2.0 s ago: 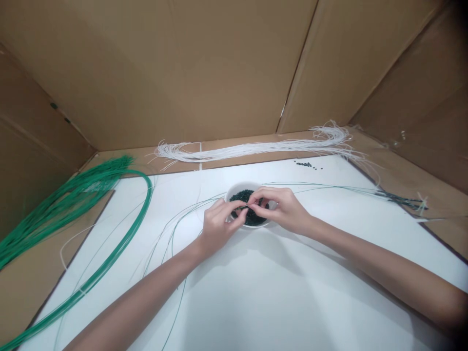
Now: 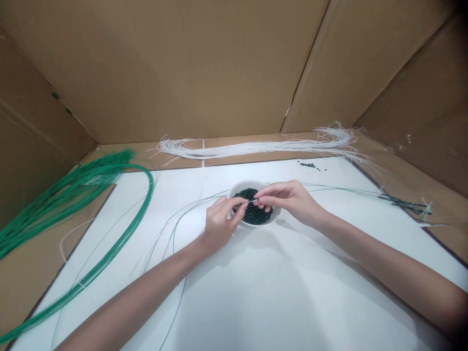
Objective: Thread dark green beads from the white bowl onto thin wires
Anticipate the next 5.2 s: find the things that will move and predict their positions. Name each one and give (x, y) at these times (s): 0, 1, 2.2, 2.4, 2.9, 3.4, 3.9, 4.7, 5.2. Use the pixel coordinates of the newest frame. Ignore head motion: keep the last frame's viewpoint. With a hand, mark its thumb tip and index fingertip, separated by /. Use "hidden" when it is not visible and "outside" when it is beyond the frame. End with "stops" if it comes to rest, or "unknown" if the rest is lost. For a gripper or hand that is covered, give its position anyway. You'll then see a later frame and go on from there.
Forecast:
left hand: (244, 206)/(246, 204) (243, 205)/(247, 205) (243, 206)/(246, 205) (243, 206)/(246, 205) (244, 206)/(247, 205) (245, 208)/(249, 206) (248, 209)/(249, 202) (245, 205)/(249, 204) (243, 177)/(255, 181)

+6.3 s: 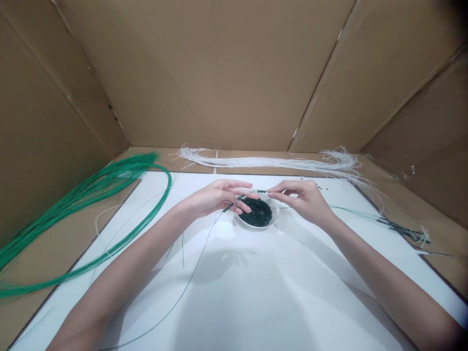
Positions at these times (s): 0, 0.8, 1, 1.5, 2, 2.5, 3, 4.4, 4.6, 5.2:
thin green wire strung with dark green beads: (241, 198) (241, 197) (241, 198) (241, 197) (242, 198) (243, 197) (252, 199) stops
left hand: (239, 203)/(254, 188) (238, 200)/(252, 185) (239, 200)/(252, 185) (235, 203)/(251, 186) (234, 206)/(252, 185) (233, 206)/(251, 185) (253, 203)/(259, 194) (252, 199)/(251, 200) (253, 201)/(252, 203) (256, 204)/(255, 206)
right hand: (271, 194)/(268, 197) (270, 194)/(269, 197) (270, 194)/(268, 197) (270, 194)/(269, 197) (270, 193)/(269, 196) (270, 193)/(268, 197) (264, 200)/(261, 204) (259, 195)/(256, 198) stops

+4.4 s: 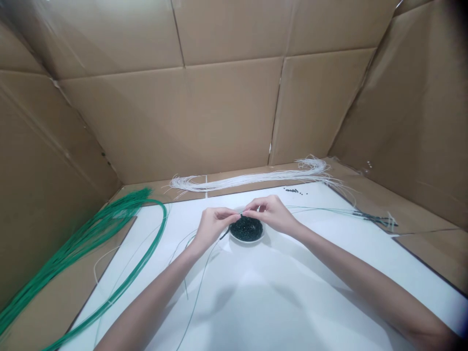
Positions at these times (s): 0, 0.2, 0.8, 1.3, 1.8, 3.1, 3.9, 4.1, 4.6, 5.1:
thin green wire strung with dark green beads: (238, 217) (238, 218) (239, 216) (236, 215) (240, 217) (234, 215) (242, 217) (245, 214) (248, 200) (243, 199)
left hand: (240, 217)/(240, 218) (241, 219)/(241, 220) (243, 221)/(244, 223) (244, 204)/(246, 208) (248, 207)/(250, 211) (241, 202)/(228, 182) (249, 207)/(237, 184) (246, 208)/(246, 196) (235, 213)/(234, 217) (230, 206)/(228, 208)
right hand: (245, 213)/(243, 216) (245, 215)/(243, 217) (244, 212)/(244, 216) (247, 191)/(245, 192) (251, 194)/(249, 198) (254, 210)/(238, 204) (253, 207)/(251, 209) (256, 201)/(256, 203) (262, 187)/(266, 191) (259, 191)/(261, 191)

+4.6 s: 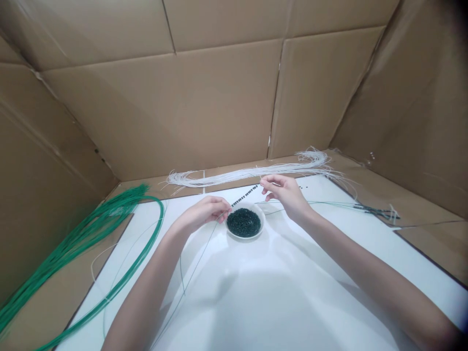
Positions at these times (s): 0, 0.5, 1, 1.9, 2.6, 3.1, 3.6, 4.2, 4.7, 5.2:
thin green wire strung with dark green beads: (244, 196) (239, 194) (239, 201) (238, 198) (238, 201) (239, 199) (240, 194) (241, 196) (242, 206) (238, 202)
left hand: (231, 209)/(230, 214) (226, 202)/(224, 204) (230, 206)/(229, 209) (226, 202)/(228, 206) (230, 205)/(231, 209) (229, 205)/(229, 208) (228, 199)/(228, 202) (234, 205)/(233, 203) (244, 208)/(249, 211) (240, 203)/(243, 203)
right hand: (259, 182)/(263, 186) (255, 186)/(258, 186) (248, 202)/(251, 180) (249, 199)/(254, 172) (246, 203)/(252, 171) (250, 199)/(256, 167) (257, 184)/(260, 170) (251, 193)/(250, 192) (245, 202)/(245, 204) (249, 204)/(232, 197)

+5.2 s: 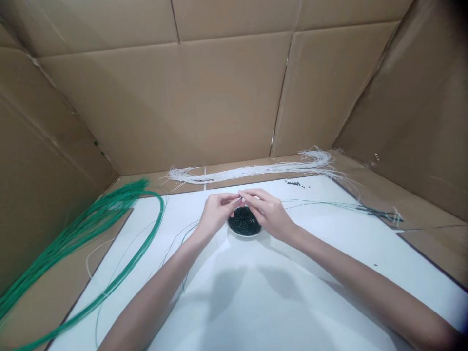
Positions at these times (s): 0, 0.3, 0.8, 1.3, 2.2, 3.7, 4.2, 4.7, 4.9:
thin green wire strung with dark green beads: (241, 200) (245, 197) (247, 197) (249, 197) (251, 198) (247, 201) (247, 205) stops
left hand: (244, 200)/(246, 200) (245, 199)/(247, 195) (244, 201)/(248, 196) (247, 201)/(251, 199) (251, 204)/(255, 203) (245, 201)/(248, 206) (247, 201)/(248, 208) stops
right hand: (252, 202)/(235, 194) (251, 197)/(240, 192) (250, 199)/(247, 197) (253, 198)/(252, 200) (254, 196)/(254, 200) (251, 195)/(249, 202) stops

